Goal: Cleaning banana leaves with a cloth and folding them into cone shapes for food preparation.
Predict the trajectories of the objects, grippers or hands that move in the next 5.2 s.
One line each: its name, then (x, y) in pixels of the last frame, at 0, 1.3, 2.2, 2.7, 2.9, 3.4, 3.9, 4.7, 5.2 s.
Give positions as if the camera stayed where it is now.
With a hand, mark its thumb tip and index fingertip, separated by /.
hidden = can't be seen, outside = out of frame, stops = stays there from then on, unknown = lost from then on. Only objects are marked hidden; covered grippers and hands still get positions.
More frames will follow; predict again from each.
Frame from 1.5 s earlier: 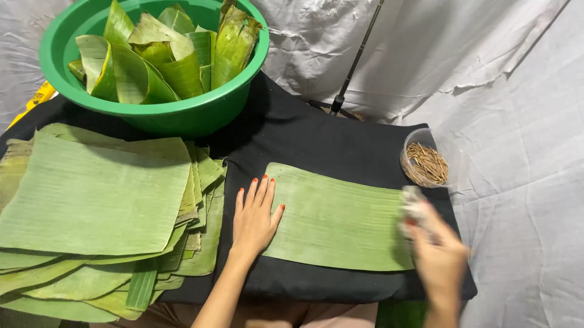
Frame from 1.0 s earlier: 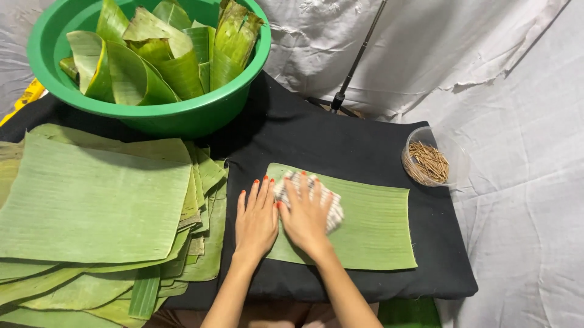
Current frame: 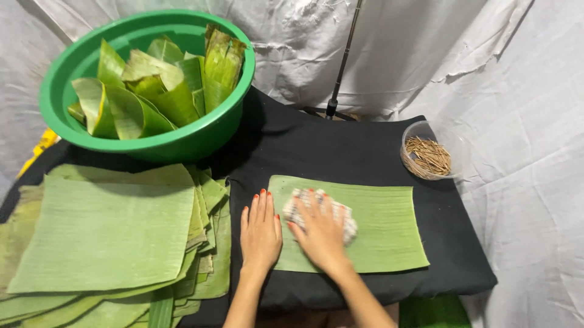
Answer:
rectangular green banana leaf piece: (347, 226) (358, 227) (353, 226) (347, 226) (346, 226) (345, 232) (337, 229) (344, 211) (337, 211)
white checkered cloth: (321, 217) (324, 225) (371, 221) (461, 232) (464, 234) (466, 234) (466, 234) (455, 222) (408, 204)
left hand: (276, 217)/(270, 194) (282, 223)/(278, 195) (282, 216)/(274, 194) (283, 217)/(268, 194) (282, 216)/(268, 192) (280, 225)/(267, 200) (267, 217)/(269, 204) (265, 219)/(279, 207) (288, 212)/(274, 189)
right hand: (289, 224)/(296, 200) (291, 233)/(298, 206) (341, 216)/(347, 196) (447, 224)/(447, 205) (425, 226)/(426, 210) (401, 224)/(421, 199) (406, 215)/(407, 205) (447, 233)/(455, 213) (405, 218)/(410, 198)

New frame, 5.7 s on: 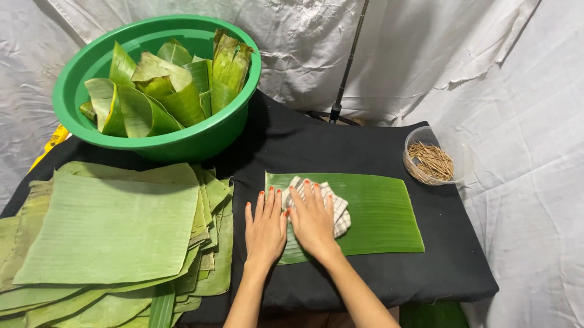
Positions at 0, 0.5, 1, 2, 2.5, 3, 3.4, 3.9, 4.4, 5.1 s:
rectangular green banana leaf piece: (341, 215) (340, 215) (341, 215) (341, 215) (342, 215) (340, 215) (319, 206) (311, 217) (306, 215) (300, 214)
white checkered cloth: (317, 208) (373, 216) (352, 201) (383, 217) (385, 217) (383, 220) (379, 217) (353, 216) (419, 226) (433, 235)
left hand: (284, 214)/(279, 192) (284, 214)/(279, 192) (282, 213)/(277, 192) (289, 213)/(273, 190) (285, 216)/(261, 198) (282, 205)/(250, 191) (268, 197)/(267, 192) (258, 215)/(246, 192) (248, 217)/(240, 190) (247, 215)/(240, 191)
right hand: (291, 211)/(292, 189) (347, 214)/(352, 193) (328, 198)/(330, 180) (356, 212)/(360, 195) (357, 211)/(361, 195) (356, 215)/(363, 196) (352, 211)/(354, 195) (326, 214)/(327, 196) (402, 217)/(404, 201) (349, 209)/(367, 186)

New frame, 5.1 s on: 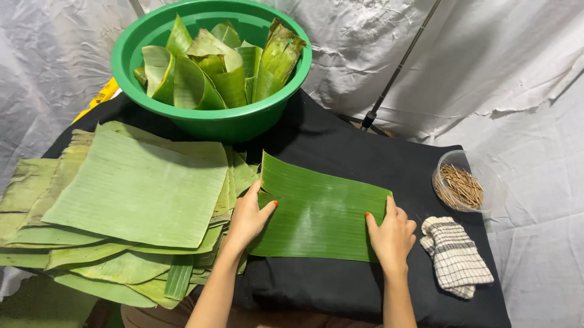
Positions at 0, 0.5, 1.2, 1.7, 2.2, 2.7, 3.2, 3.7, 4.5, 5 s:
rectangular green banana leaf piece: (321, 214) (325, 167) (310, 210) (319, 210) (322, 209) (324, 200) (320, 200) (330, 207) (324, 205) (364, 173)
left hand: (272, 206)/(268, 181) (258, 169)/(255, 154) (228, 204)/(252, 188) (242, 224)/(266, 214) (263, 220)/(263, 216) (284, 171)/(278, 181) (290, 176)/(292, 177) (288, 183)/(279, 191) (279, 178)/(273, 193) (259, 183)/(278, 165)
right hand: (370, 218)/(391, 198) (401, 195)/(410, 183) (374, 210)/(380, 198) (378, 208)/(384, 197) (378, 206)/(383, 195) (371, 215)/(370, 204) (318, 246)/(318, 198) (363, 265)/(364, 198) (367, 249)/(358, 202) (420, 211)/(417, 202)

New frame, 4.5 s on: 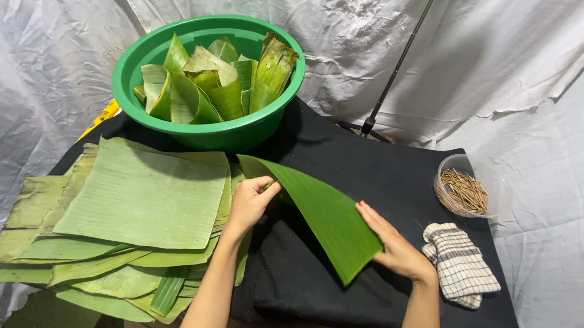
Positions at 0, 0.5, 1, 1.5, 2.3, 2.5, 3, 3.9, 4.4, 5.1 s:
rectangular green banana leaf piece: (325, 211) (363, 179) (334, 210) (337, 213) (348, 197) (340, 215) (351, 226) (337, 218) (346, 208) (349, 210)
left hand: (279, 185)/(273, 200) (258, 191)/(276, 173) (295, 222)/(293, 213) (297, 219)/(294, 212) (262, 219)/(291, 185) (284, 214)/(292, 201) (298, 231)/(301, 231) (289, 217)/(282, 216) (291, 211)/(290, 207) (296, 223)/(296, 219)
right hand: (370, 255)/(359, 207) (423, 216)/(420, 207) (400, 221)/(397, 211) (399, 215)/(398, 205) (419, 215)/(419, 207) (413, 217)/(412, 207) (409, 214)/(407, 205) (376, 235)/(386, 203) (396, 228)/(388, 210) (382, 232)/(384, 221)

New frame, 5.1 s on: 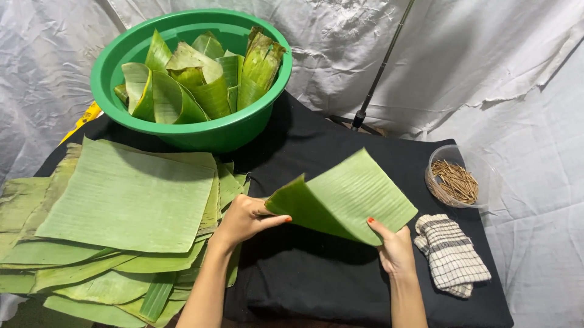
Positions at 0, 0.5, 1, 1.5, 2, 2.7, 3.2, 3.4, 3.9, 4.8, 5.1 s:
rectangular green banana leaf piece: (339, 202) (332, 200) (313, 214) (303, 233) (303, 216) (307, 213) (300, 208) (309, 206) (307, 205) (315, 203) (315, 207)
left hand: (285, 218)/(285, 213) (282, 209)/(282, 202) (280, 216)/(283, 211) (273, 217)/(276, 216) (268, 191)/(275, 196) (282, 195)/(282, 191) (286, 195)/(281, 207) (285, 201)/(292, 194) (295, 198)/(298, 212) (292, 217)/(297, 213) (303, 220)/(308, 214)
right hand: (373, 223)/(376, 211) (380, 223)/(383, 207) (341, 241)/(330, 232) (323, 267)/(327, 249) (312, 241)/(311, 189) (312, 238)/(317, 193) (302, 247)/(318, 188) (308, 236)/(317, 196) (300, 237)/(320, 190) (314, 242)/(316, 201) (308, 244)/(316, 200)

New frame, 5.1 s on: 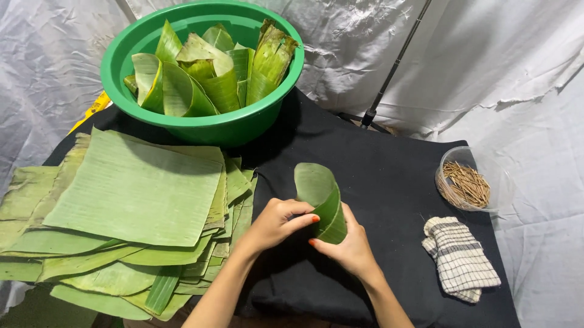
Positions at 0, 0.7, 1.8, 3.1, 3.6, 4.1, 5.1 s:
rectangular green banana leaf piece: (324, 208) (321, 205) (485, 239) (454, 170) (454, 169) (449, 166) (449, 166)
left hand: (312, 220)/(317, 214) (319, 228)/(312, 219) (463, 274)/(458, 230) (453, 193)/(447, 178) (455, 189)/(450, 180) (449, 187)/(443, 178) (450, 186)/(443, 178)
right hand: (316, 244)/(324, 201) (316, 244)/(322, 206) (461, 257)/(466, 237) (488, 193)/(481, 188) (467, 203)/(468, 199) (471, 195)/(466, 196) (468, 197)/(467, 202)

